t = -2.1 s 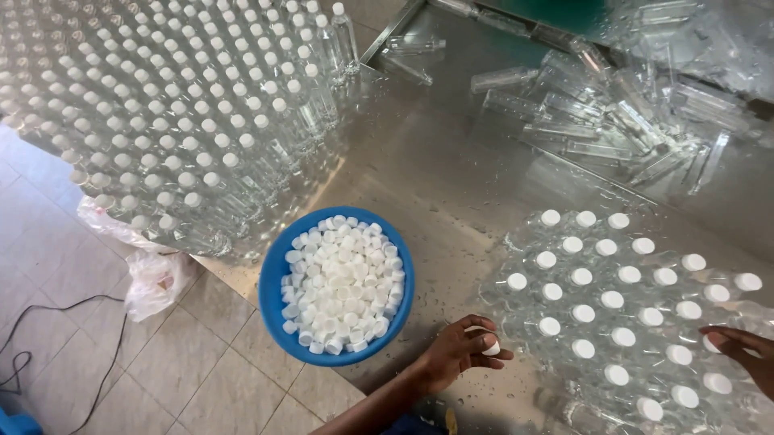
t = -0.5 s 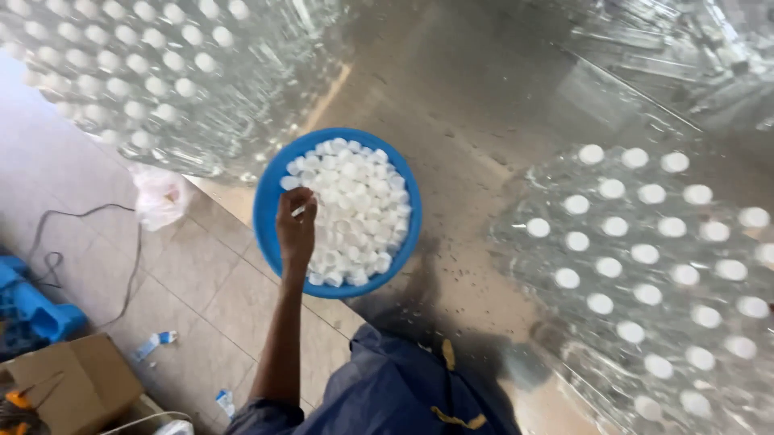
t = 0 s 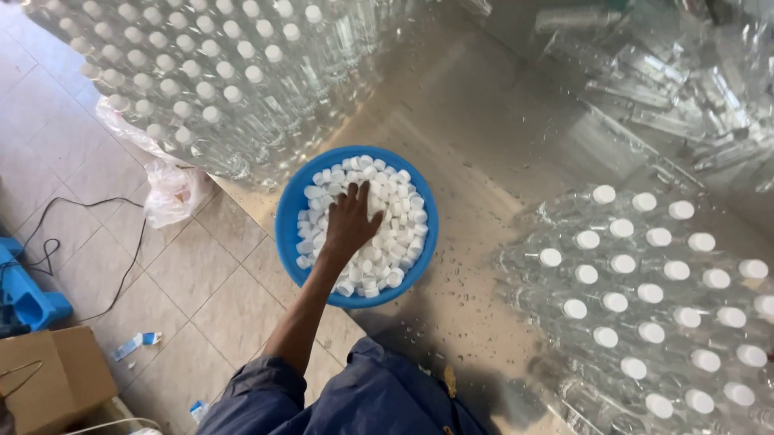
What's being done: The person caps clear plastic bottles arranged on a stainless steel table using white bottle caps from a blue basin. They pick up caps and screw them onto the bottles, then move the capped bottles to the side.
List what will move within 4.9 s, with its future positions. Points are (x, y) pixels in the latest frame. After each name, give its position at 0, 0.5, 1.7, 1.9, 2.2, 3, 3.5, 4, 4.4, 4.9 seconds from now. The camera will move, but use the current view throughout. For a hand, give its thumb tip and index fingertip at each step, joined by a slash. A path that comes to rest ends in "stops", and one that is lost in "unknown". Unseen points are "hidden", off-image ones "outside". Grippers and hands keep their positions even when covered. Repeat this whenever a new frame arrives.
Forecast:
handful of white bottle caps: hidden (319, 190) (471, 358) (468, 356) (462, 351) (465, 314) (518, 368) (525, 425) (511, 384) (481, 351)
white bottle cap: hidden hidden hidden (496, 359) (620, 424) outside outside outside stops
white bottle cap: hidden hidden hidden hidden hidden hidden hidden hidden (730, 410) outside
left hand: (382, 215)/(368, 184) (329, 184)/(332, 178) (498, 337)/(497, 338) (489, 343)/(491, 340) (474, 336)/(481, 338) (480, 298)/(482, 300) (539, 353)/(543, 373) (555, 416)/(563, 432) (533, 366)/(544, 376) (497, 324)/(491, 342)

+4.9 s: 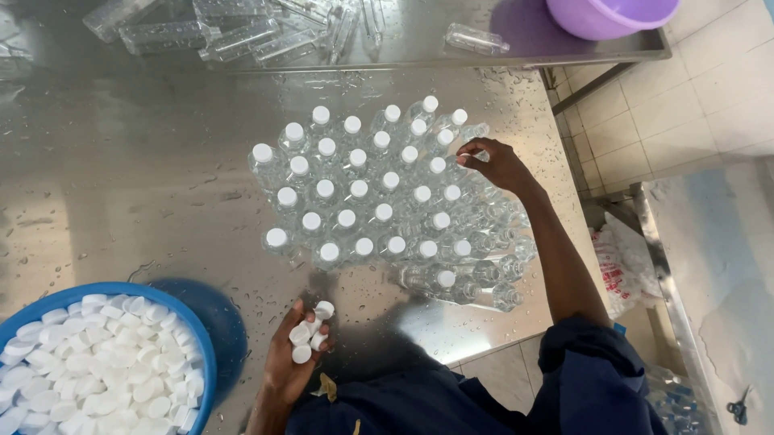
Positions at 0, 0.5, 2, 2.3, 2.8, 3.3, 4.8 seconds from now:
handful of white bottle caps: (308, 334) (338, 325) (331, 322) (343, 319) (353, 327) (350, 333) (441, 345)
white bottle cap: hidden hidden hidden hidden hidden (481, 181) (501, 161)
left hand: (299, 302)/(308, 319) (324, 286)/(337, 323) (335, 304)/(337, 300) (347, 301)/(349, 297) (359, 314)/(365, 297) (360, 312)/(361, 289) (436, 310)/(448, 309)
right hand: (458, 159)/(459, 157) (458, 162)/(455, 157) (475, 121)/(469, 129) (474, 123)/(469, 128) (411, 265)/(400, 239) (476, 185)/(475, 172) (454, 345)/(448, 324)

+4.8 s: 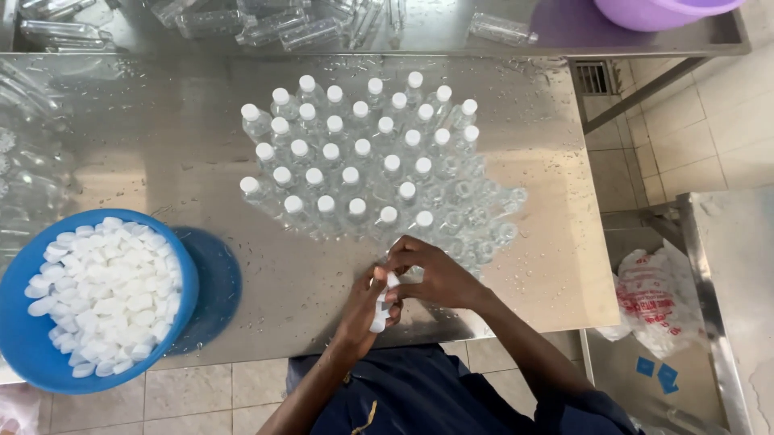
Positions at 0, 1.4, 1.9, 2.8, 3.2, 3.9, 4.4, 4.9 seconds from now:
handful of white bottle caps: (383, 302) (407, 314) (405, 318) (370, 312) (384, 310) (363, 321) hidden hidden
white bottle cap: (392, 279) (456, 157) stops
white bottle cap: hidden hidden (438, 214) (439, 186) stops
left hand: (378, 265)/(402, 273) (406, 286)/(417, 266) (404, 282)/(415, 264) (371, 288)/(384, 265) (384, 269)/(409, 267) (372, 274)/(395, 272) unknown
right hand: (384, 297)/(386, 279) (440, 191)/(438, 176) (439, 222)/(432, 206) (436, 186)/(434, 178) (419, 248)/(417, 221) (433, 266)/(429, 250) (425, 251)/(425, 249) (430, 252)/(427, 247)

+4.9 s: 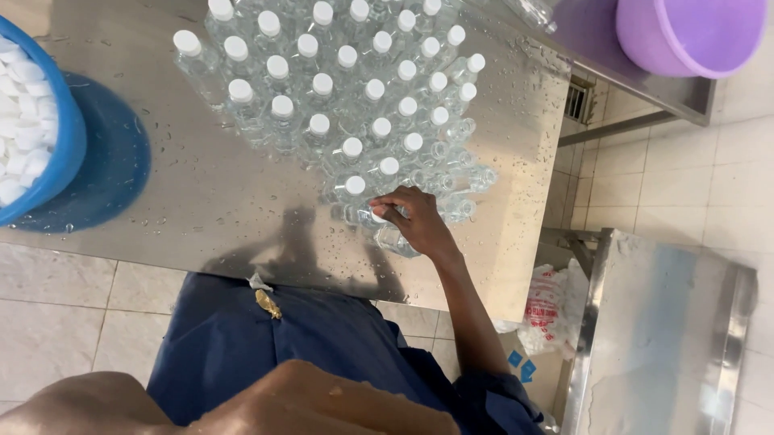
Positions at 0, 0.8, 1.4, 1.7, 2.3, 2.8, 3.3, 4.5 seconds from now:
handful of white bottle caps: hidden (339, 236) (316, 237) (325, 238) (362, 238) (335, 246) (320, 234) hidden
white bottle cap: hidden (368, 223) (420, 181) stops
white bottle cap: hidden hidden hidden hidden (374, 229) (472, 150) (445, 151) (443, 147)
right hand: (375, 207)/(374, 201) (370, 239)/(374, 213) (417, 174)/(418, 171) (413, 172)/(411, 171) (384, 236)/(383, 204) (461, 155)/(460, 130) (435, 162)/(436, 144) (436, 144)/(435, 138)

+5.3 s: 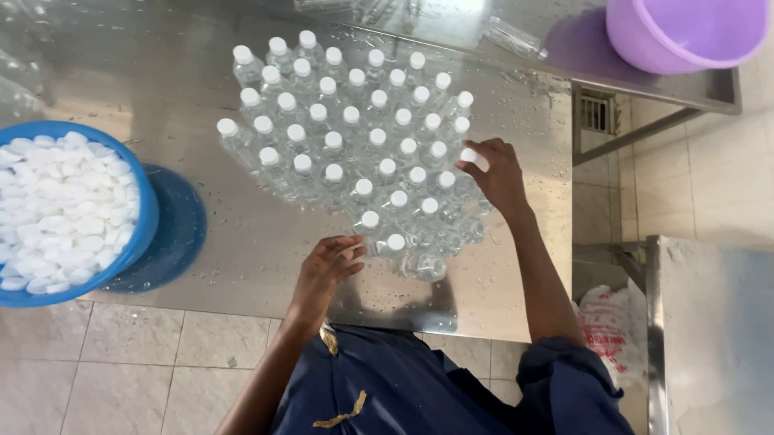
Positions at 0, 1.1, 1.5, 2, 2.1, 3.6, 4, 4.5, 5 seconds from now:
handful of white bottle caps: hidden hidden (40, 230) (233, 253) (256, 263) (356, 280) (357, 280) (353, 281) (362, 279)
white bottle cap: hidden hidden hidden (227, 265) (256, 273) (428, 235) stops
white bottle cap: hidden hidden hidden hidden hidden hidden (396, 259) (459, 208) (462, 205)
left hand: (348, 249)/(352, 240) (96, 218)/(79, 209) (16, 208)/(25, 208) (228, 215)/(240, 224) (262, 228)/(268, 235) (366, 251)/(372, 255) (368, 252)/(376, 258) (362, 253)/(366, 258) (370, 250)/(376, 253)

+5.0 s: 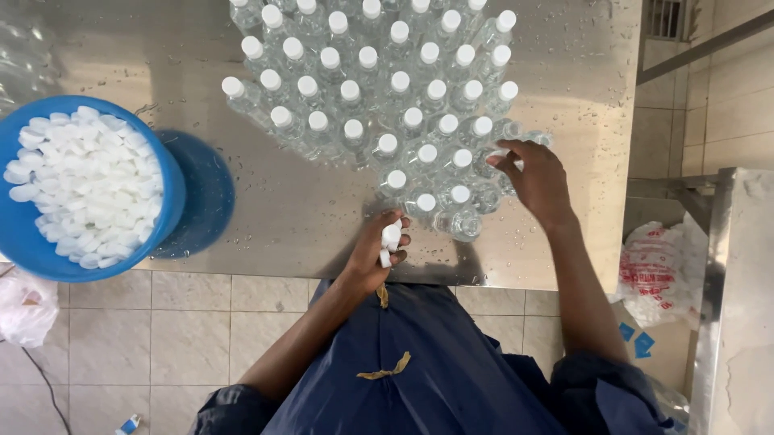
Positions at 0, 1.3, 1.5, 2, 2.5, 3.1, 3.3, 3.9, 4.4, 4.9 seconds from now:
handful of white bottle caps: (389, 242) (385, 248) (392, 247) (406, 253) (401, 254) (416, 262) (418, 262) (400, 267) (420, 261) (435, 270)
white bottle cap: hidden hidden hidden (435, 227) (474, 225) (469, 224) (476, 222) stops
left hand: (396, 211)/(402, 213) (390, 221)/(400, 216) (398, 210)/(414, 219) (419, 218)/(428, 230) (412, 222)/(421, 228) (439, 227)/(446, 235) (438, 225)/(454, 239) (413, 218)/(434, 241) (435, 246)/(447, 234) (455, 222)/(465, 225)
right hand: (487, 160)/(498, 144) (501, 127)/(499, 121) (504, 121)/(503, 116) (425, 239)/(425, 213) (464, 224)/(471, 213) (467, 218)/(467, 215) (469, 234)/(480, 213) (480, 197)/(496, 182) (492, 195)/(485, 185) (447, 251)/(459, 227)

